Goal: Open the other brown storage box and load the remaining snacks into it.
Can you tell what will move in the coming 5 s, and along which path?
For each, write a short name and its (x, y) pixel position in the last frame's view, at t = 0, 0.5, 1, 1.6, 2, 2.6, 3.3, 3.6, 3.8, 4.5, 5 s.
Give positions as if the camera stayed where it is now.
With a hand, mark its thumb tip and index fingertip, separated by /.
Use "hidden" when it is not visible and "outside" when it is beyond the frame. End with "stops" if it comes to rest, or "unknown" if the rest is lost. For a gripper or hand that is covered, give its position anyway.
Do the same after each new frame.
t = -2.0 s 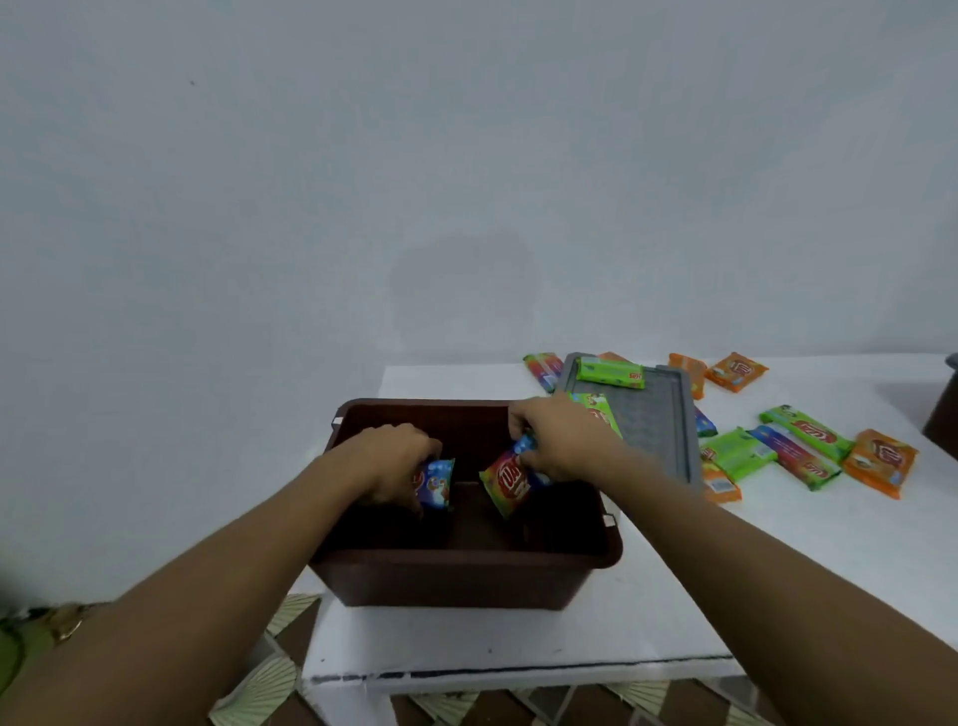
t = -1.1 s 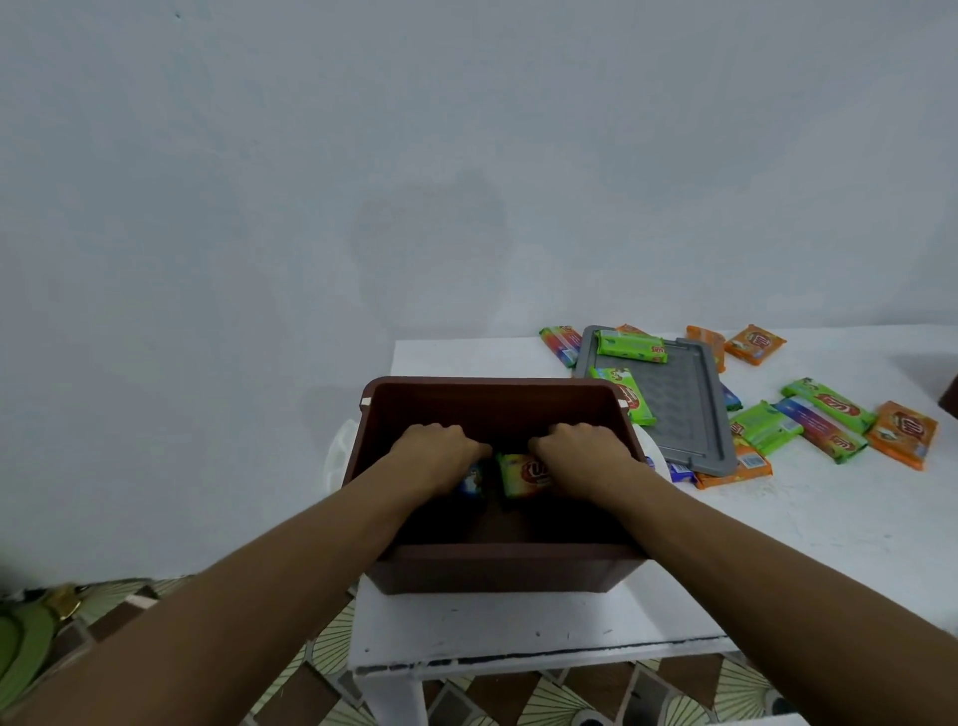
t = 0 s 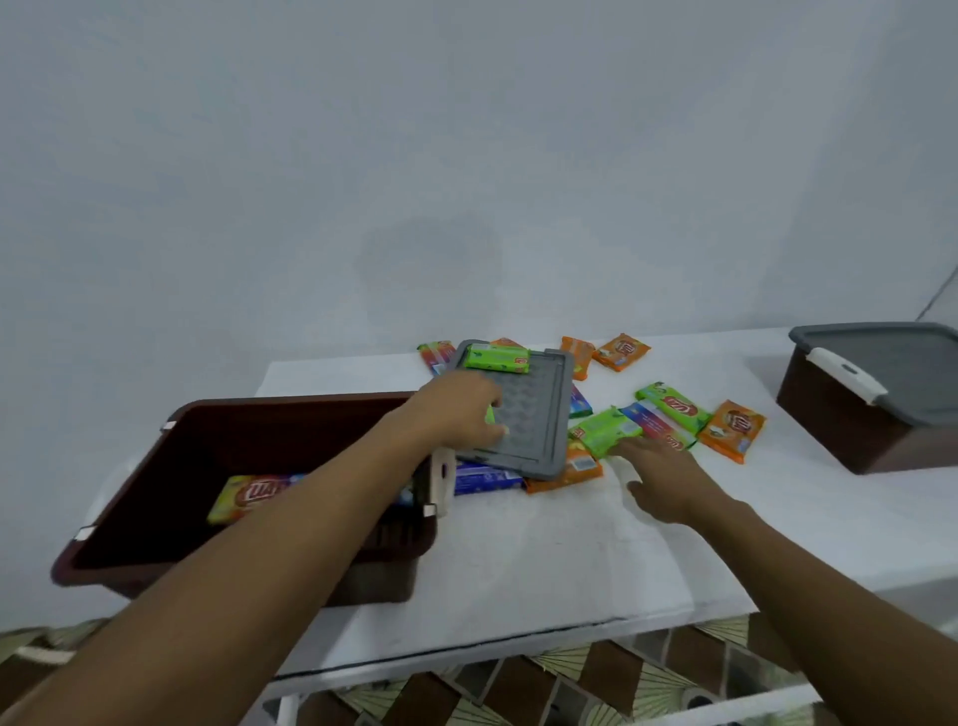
green snack packet: (489, 415) (482, 408) (526, 394) (392, 363) (253, 514) (276, 556) (250, 563) stops
green snack packet: (605, 431) (612, 443) (658, 424) (552, 394) (340, 453) (334, 551) (350, 554) stops
rainbow snack packet: (578, 401) (578, 401) (578, 401) (578, 401) (578, 401) (578, 401) (578, 401) (578, 401) (578, 401) (578, 401) (608, 408)
rainbow snack packet: (656, 425) (656, 425) (656, 425) (656, 425) (656, 425) (656, 425) (656, 425) (656, 425) (656, 425) (667, 436) (710, 434)
left hand: (507, 423)/(494, 407) (538, 438)/(500, 407) (556, 415)/(529, 404) (428, 383)/(410, 356) (272, 499)/(288, 488) (242, 543)/(274, 539) (265, 504)/(289, 488) (331, 451)/(350, 436) (408, 427)/(411, 422) (611, 444)/(606, 415) (648, 449)/(632, 413)
right hand: (629, 482)/(609, 445) (610, 474)/(615, 433) (672, 400)/(655, 403) (526, 363)/(526, 359) (318, 433)/(311, 418) (360, 527)/(335, 536) (357, 511)/(377, 497) (416, 444)/(406, 434) (537, 458)/(523, 432) (667, 459)/(678, 440) (743, 425)/(733, 425)

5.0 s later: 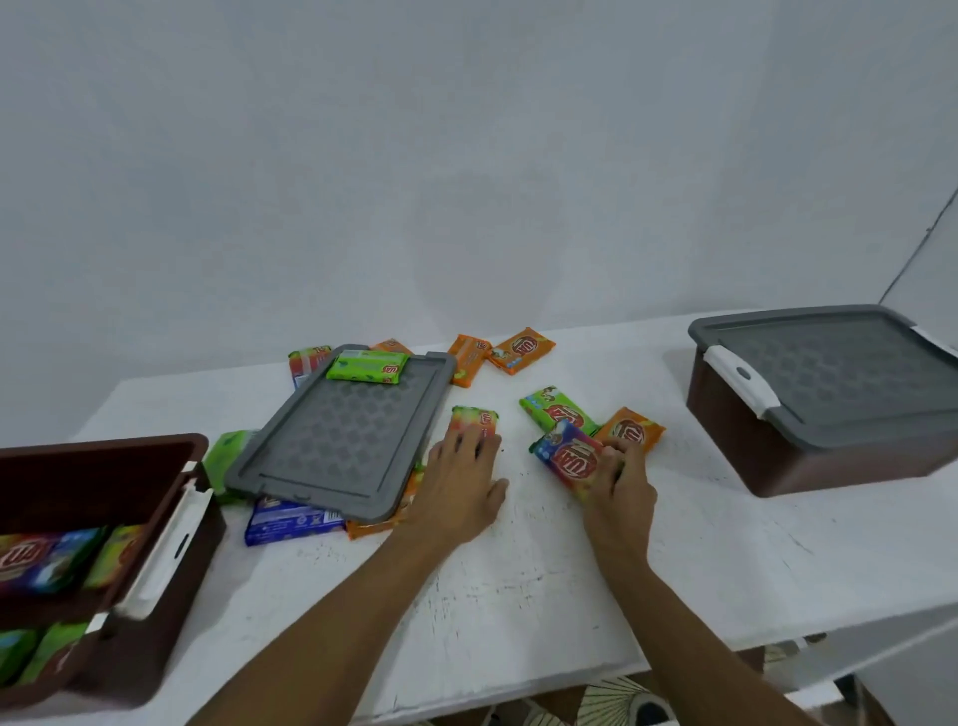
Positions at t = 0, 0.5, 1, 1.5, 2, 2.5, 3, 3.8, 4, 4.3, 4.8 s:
rainbow snack packet: (473, 424) (477, 410) (324, 373) (3, 513) (20, 570) (52, 551) (37, 551) stops
rainbow snack packet: (570, 457) (563, 453) (481, 407) (43, 480) (94, 551) (110, 548) (120, 545) stops
green snack packet: (558, 412) (558, 412) (558, 412) (558, 412) (558, 412) (558, 412) (558, 412) (558, 412) (558, 412) (551, 419) (538, 448)
orange snack packet: (630, 433) (630, 433) (630, 433) (630, 433) (630, 433) (630, 433) (630, 433) (613, 444) (607, 450) (610, 449) (619, 446)
left hand: (506, 473)/(494, 430) (449, 397)/(463, 392) (314, 382)/(306, 344) outside outside (14, 573)/(43, 522) (32, 516)/(20, 515) (495, 467)/(499, 444) (533, 462)/(540, 417) (562, 466)/(560, 421) (555, 473)/(530, 445)
right hand: (608, 445)/(600, 444) (546, 465)/(583, 437) (480, 383)/(492, 374) outside/(48, 437) (109, 526)/(104, 499) (121, 562)/(133, 506) (56, 514)/(102, 510) (574, 482)/(597, 441) (593, 487)/(619, 438) (591, 477)/(616, 431) (599, 471)/(630, 456)

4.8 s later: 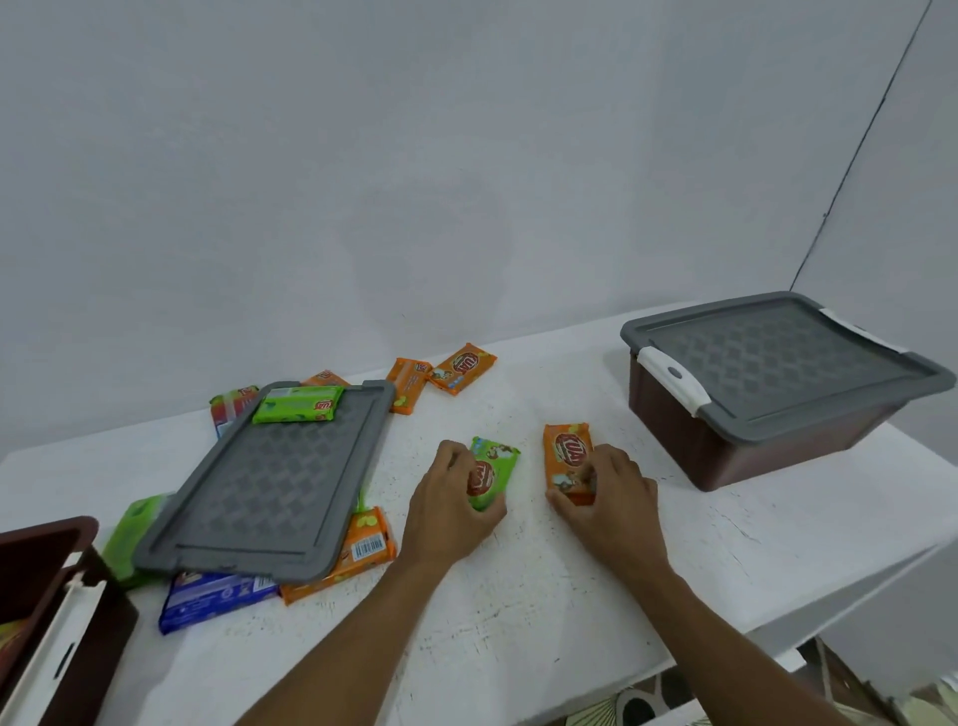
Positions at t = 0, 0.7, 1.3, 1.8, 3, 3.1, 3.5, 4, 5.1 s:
green snack packet: (488, 472) (441, 439) outside outside outside stops
orange snack packet: (569, 458) (518, 463) outside outside outside stops
orange snack packet: (407, 383) (407, 383) (407, 383) (407, 383) (407, 383) (407, 383) (407, 383) (413, 375) (360, 376)
orange snack packet: (463, 367) (463, 367) (463, 367) (463, 367) (463, 367) (463, 367) (463, 367) (526, 406) (493, 404)
left hand: (506, 496)/(478, 471) (436, 479)/(441, 398) outside outside (118, 510)/(122, 509) (199, 477)/(199, 475) (393, 445)/(399, 404) (449, 409)/(426, 389) (355, 365)/(352, 355)
right hand: (550, 489)/(579, 468) (497, 499)/(525, 460) outside outside (345, 483)/(319, 491) (400, 474)/(379, 472) (461, 415)/(453, 375) (512, 429)/(528, 404) (477, 427)/(502, 369)

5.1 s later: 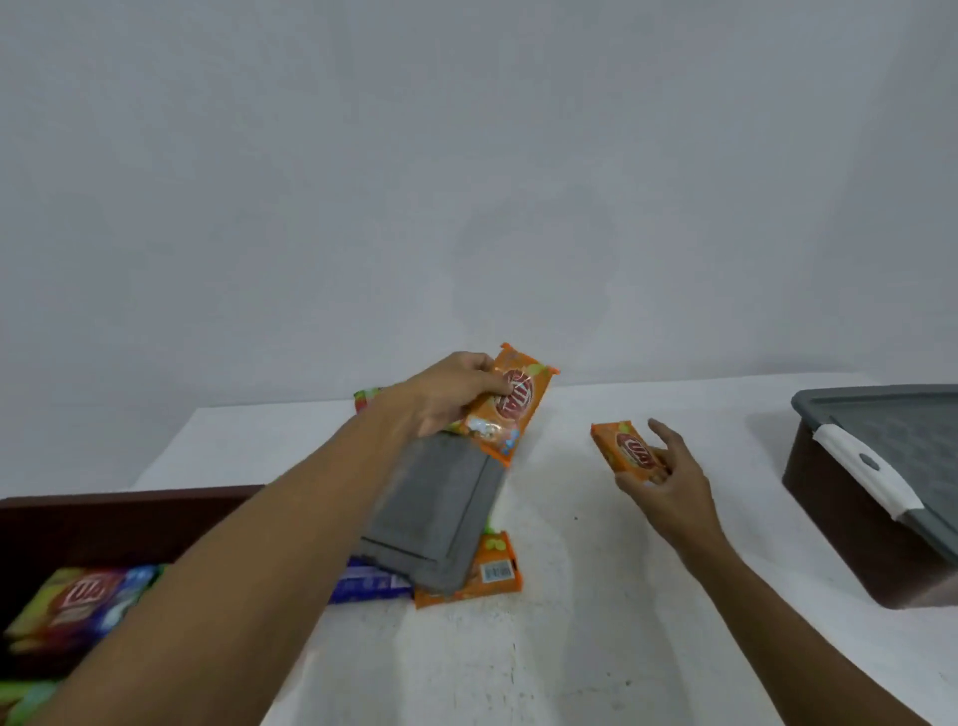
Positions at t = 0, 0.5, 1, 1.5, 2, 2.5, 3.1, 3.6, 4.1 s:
orange snack packet: (509, 401) (165, 501) (52, 613) (78, 599) (39, 598) stops
orange snack packet: (629, 451) (315, 460) (183, 590) (189, 581) (205, 584) stops
gray box lid: (434, 501) (434, 501) (434, 501) (434, 501) (434, 501) (519, 500) (626, 514) stops
green snack packet: hidden hidden hidden hidden hidden (374, 527) (444, 514) (446, 437) (283, 459)
green snack packet: (433, 411) (433, 411) (433, 411) (433, 411) (433, 411) (433, 411) (553, 446) (547, 433) (469, 449)
left hand: (511, 391)/(508, 380) (142, 501)/(164, 461) (39, 580)/(32, 562) (72, 623)/(89, 576) (114, 542)/(100, 555) (332, 438)/(328, 444) (444, 522)/(463, 481) (445, 410)/(458, 437) (319, 429)/(332, 431)
right hand: (616, 474)/(648, 418) (280, 512)/(289, 426) (173, 604)/(179, 581) (182, 593)/(195, 569) (336, 466)/(335, 457) (583, 497)/(569, 462) (602, 483)/(584, 442) (564, 441)/(567, 429) (444, 435)/(448, 436)

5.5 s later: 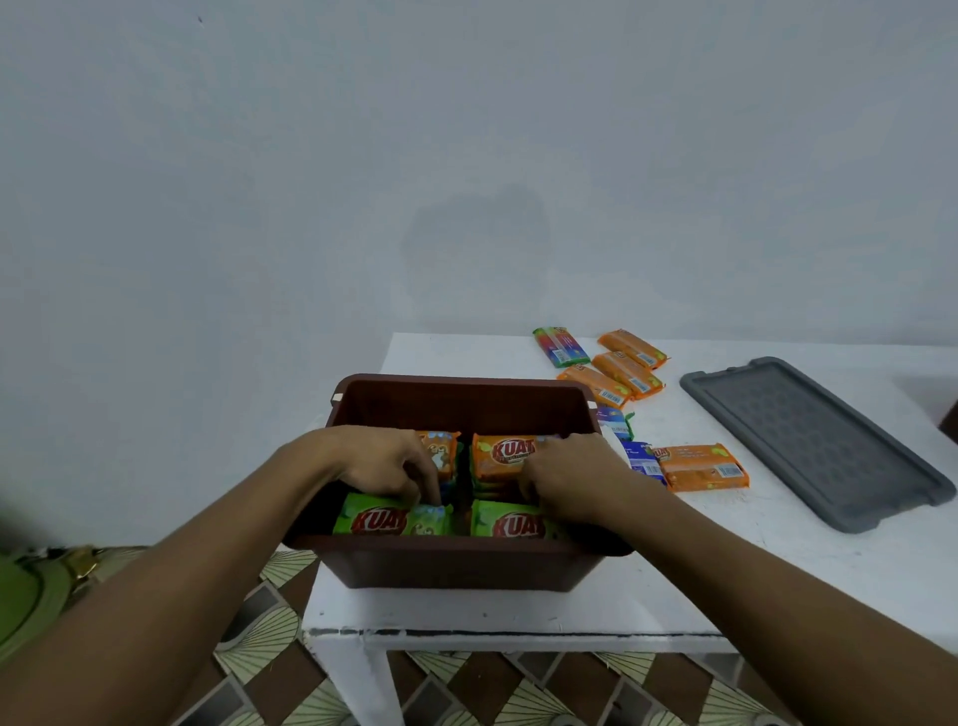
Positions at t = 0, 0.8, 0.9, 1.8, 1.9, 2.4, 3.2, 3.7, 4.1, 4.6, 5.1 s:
green snack packet: (392, 518) (429, 512) stops
orange snack packet: (594, 386) (594, 386) (594, 386) (637, 375) (642, 346) (573, 348) (434, 440) (435, 447) (441, 447) (432, 443) (432, 443)
orange snack packet: (699, 467) (692, 468) (694, 470) (724, 420) (722, 420) (679, 399) (509, 444) (501, 445) (498, 445) (513, 448) (513, 448)
blue snack packet: (644, 463) (644, 463) (644, 463) (644, 463) (644, 463) (644, 463) hidden hidden hidden hidden (673, 472)
left hand: (420, 492)/(442, 500) (614, 378)/(608, 378) (628, 383)/(622, 378) (642, 388)/(629, 367) (667, 341)/(644, 356) (598, 342)/(596, 338) (441, 461)/(442, 412) (426, 480)/(450, 417) (437, 466)/(421, 457) (438, 445)/(429, 455) (624, 397)/(624, 392)
right hand: (522, 483)/(529, 481) (691, 486)/(677, 442) (695, 492)/(676, 446) (737, 397)/(720, 391) (736, 398)/(720, 391) (682, 364)/(671, 371) (514, 419)/(508, 406) (510, 467)/(511, 420) (509, 482)/(517, 472) (595, 411)/(570, 412) (675, 496)/(681, 471)

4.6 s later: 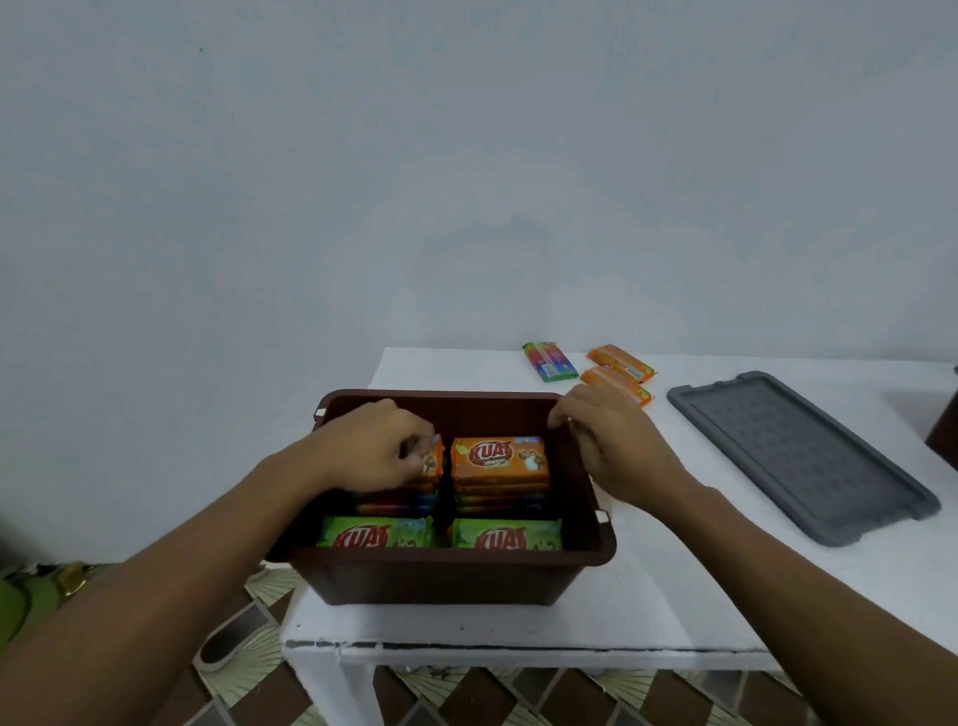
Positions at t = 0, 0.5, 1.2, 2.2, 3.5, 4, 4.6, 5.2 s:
rainbow snack packet: (597, 432) (597, 432) (608, 425) (397, 462) (384, 539) stops
blue snack packet: hidden (657, 485) (728, 443) (530, 453) (520, 542) stops
green snack packet: (513, 431) (513, 431) (513, 431) (513, 431) (513, 431) (513, 431) (503, 418) (471, 335)
rainbow snack packet: (549, 361) (549, 361) (549, 361) (549, 361) (549, 361) (549, 361) (540, 356) (569, 336)
left hand: (420, 456)/(410, 466) (604, 409)/(605, 405) (633, 435)/(626, 417) (434, 466)/(435, 439) (499, 388)/(497, 394) (529, 399)/(520, 378) (535, 401)/(507, 383) (503, 320)/(489, 327)
right hand: (575, 423)/(550, 423) (660, 509)/(666, 484) (732, 432)/(723, 413) (514, 435)/(499, 420) (620, 412)/(602, 412) (603, 384)/(591, 383) (540, 375)/(553, 344) (566, 311)/(548, 340)

